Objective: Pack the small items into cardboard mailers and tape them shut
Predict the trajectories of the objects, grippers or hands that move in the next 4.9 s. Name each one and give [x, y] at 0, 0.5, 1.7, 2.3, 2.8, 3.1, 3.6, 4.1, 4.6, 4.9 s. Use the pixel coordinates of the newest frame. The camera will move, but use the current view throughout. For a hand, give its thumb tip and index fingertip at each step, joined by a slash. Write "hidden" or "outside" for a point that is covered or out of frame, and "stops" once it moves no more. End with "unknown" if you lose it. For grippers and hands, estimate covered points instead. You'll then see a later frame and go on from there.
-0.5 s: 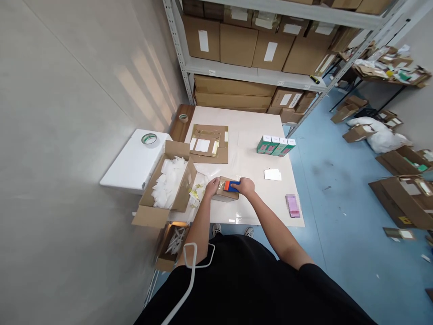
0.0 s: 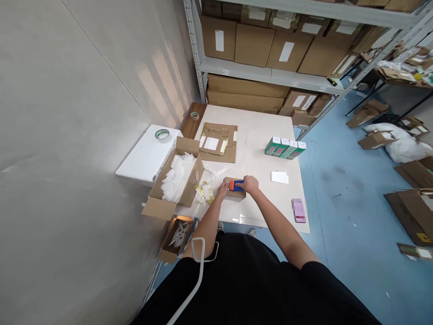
orange and blue tape dispenser: [236, 185] [258, 188] [277, 206] stops
small cardboard mailer box: [233, 190] hidden [238, 187] [242, 188] [255, 176] [256, 174] [253, 178] stops
white shipping label: [279, 177] [279, 177] [279, 177] [279, 177] [279, 177] [279, 177] [279, 177] [276, 175] [282, 177] [288, 174]
right hand: [235, 184]/[243, 183] [261, 187]/[268, 189] [268, 200]/[269, 198] [248, 186]/[251, 182] unknown

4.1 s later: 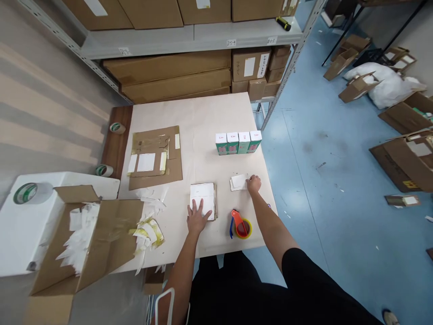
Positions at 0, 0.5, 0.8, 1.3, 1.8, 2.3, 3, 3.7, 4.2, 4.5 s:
white shipping label: [239, 181] [243, 187] [244, 187] [259, 187] [247, 191] [215, 187] [211, 193] [214, 220] [180, 240] [136, 270]
left hand: [210, 210]/[201, 200] [212, 208]/[204, 198] [236, 190]/[237, 179] [244, 184]/[241, 183] [241, 180]/[241, 181] [218, 199]/[217, 194] [214, 206]/[213, 199] [211, 213]/[218, 212] [172, 238]/[180, 230] [130, 277]/[143, 265]
right hand: [247, 180]/[249, 179] [251, 187]/[249, 188] [257, 190]/[259, 195] [276, 189]/[277, 194] [260, 190]/[260, 191] [235, 204]/[233, 200] [229, 210]/[230, 209] [220, 222]/[221, 221] [186, 238]/[190, 237] [133, 275]/[146, 262]

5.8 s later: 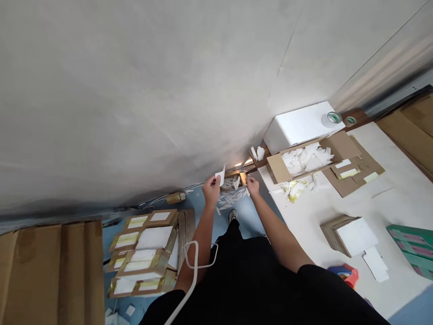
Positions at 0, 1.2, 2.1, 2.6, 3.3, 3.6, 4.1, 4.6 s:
small cardboard mailer box: [349, 236] [349, 236] [349, 236] [349, 236] [340, 213] [345, 209] [412, 200] [327, 203]
white shipping label: [221, 176] [381, 245] [350, 228] [347, 227] [333, 202] hidden hidden hidden
left hand: [218, 176]/[220, 178] [379, 238]/[366, 229] [342, 224]/[342, 224] [342, 232]/[349, 228] [333, 211]/[328, 204] [336, 220]/[329, 200] [386, 219]/[375, 189] [317, 233]/[290, 200]
right hand: [247, 178]/[245, 179] [399, 258]/[387, 254] [348, 236]/[351, 236] [345, 237]/[347, 240] [336, 226]/[338, 228] [344, 222]/[345, 217] [408, 226]/[410, 211] [343, 229]/[336, 196]

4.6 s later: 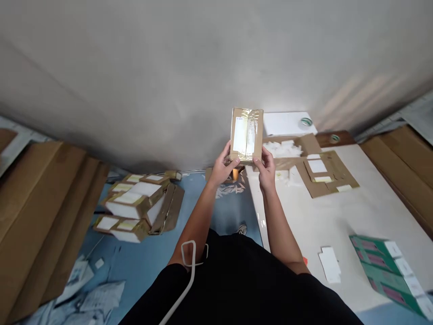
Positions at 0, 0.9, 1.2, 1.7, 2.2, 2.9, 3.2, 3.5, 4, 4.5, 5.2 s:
small cardboard mailer box: [246, 136] [73, 209] [78, 228] [101, 231] [111, 227] [108, 230] [108, 230] [108, 230] [108, 230] hidden hidden
left hand: [239, 159]/[230, 139] [83, 222]/[67, 223] [91, 236]/[76, 243] [106, 236]/[96, 242] [119, 231]/[112, 231] [86, 228]/[73, 234] [50, 231]/[34, 232] [55, 217]/[44, 212] [166, 167]/[160, 152] [268, 172]/[271, 158] [322, 187]/[332, 182]
right hand: [255, 158]/[262, 144] [89, 208]/[92, 199] [92, 222]/[93, 218] [117, 224]/[115, 222] [124, 223]/[121, 224] [88, 216]/[87, 212] [74, 214]/[71, 207] [90, 201]/[87, 191] [191, 172]/[192, 159] [282, 191]/[287, 182] [329, 218]/[342, 218]

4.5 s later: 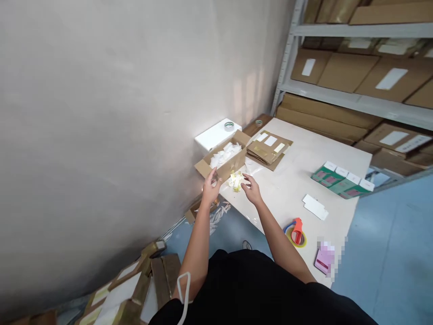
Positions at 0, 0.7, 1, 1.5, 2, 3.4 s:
orange and blue tape dispenser: [296, 233] [296, 233] [296, 233] [294, 227] hidden [266, 165]
left hand: [221, 178]/[216, 167] [265, 160]/[268, 153] [278, 173]/[281, 167] [275, 187]/[276, 182] [280, 194]/[281, 188] [258, 139]/[263, 139]
right hand: [242, 184]/[241, 174] [284, 177]/[291, 170] [295, 204]/[301, 204] [284, 220]/[290, 223] unknown

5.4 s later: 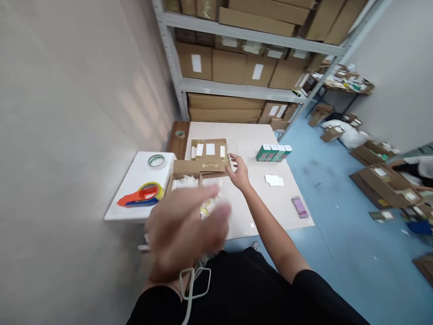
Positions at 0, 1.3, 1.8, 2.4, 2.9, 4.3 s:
green and white product box: [263, 153] [263, 153] [261, 151] [260, 164] [245, 184] [245, 193]
right hand: [227, 165]/[229, 153] [276, 156]/[277, 148] [269, 160]/[268, 152] [267, 167]/[263, 160] [252, 190]/[247, 182] [253, 205]/[252, 190]

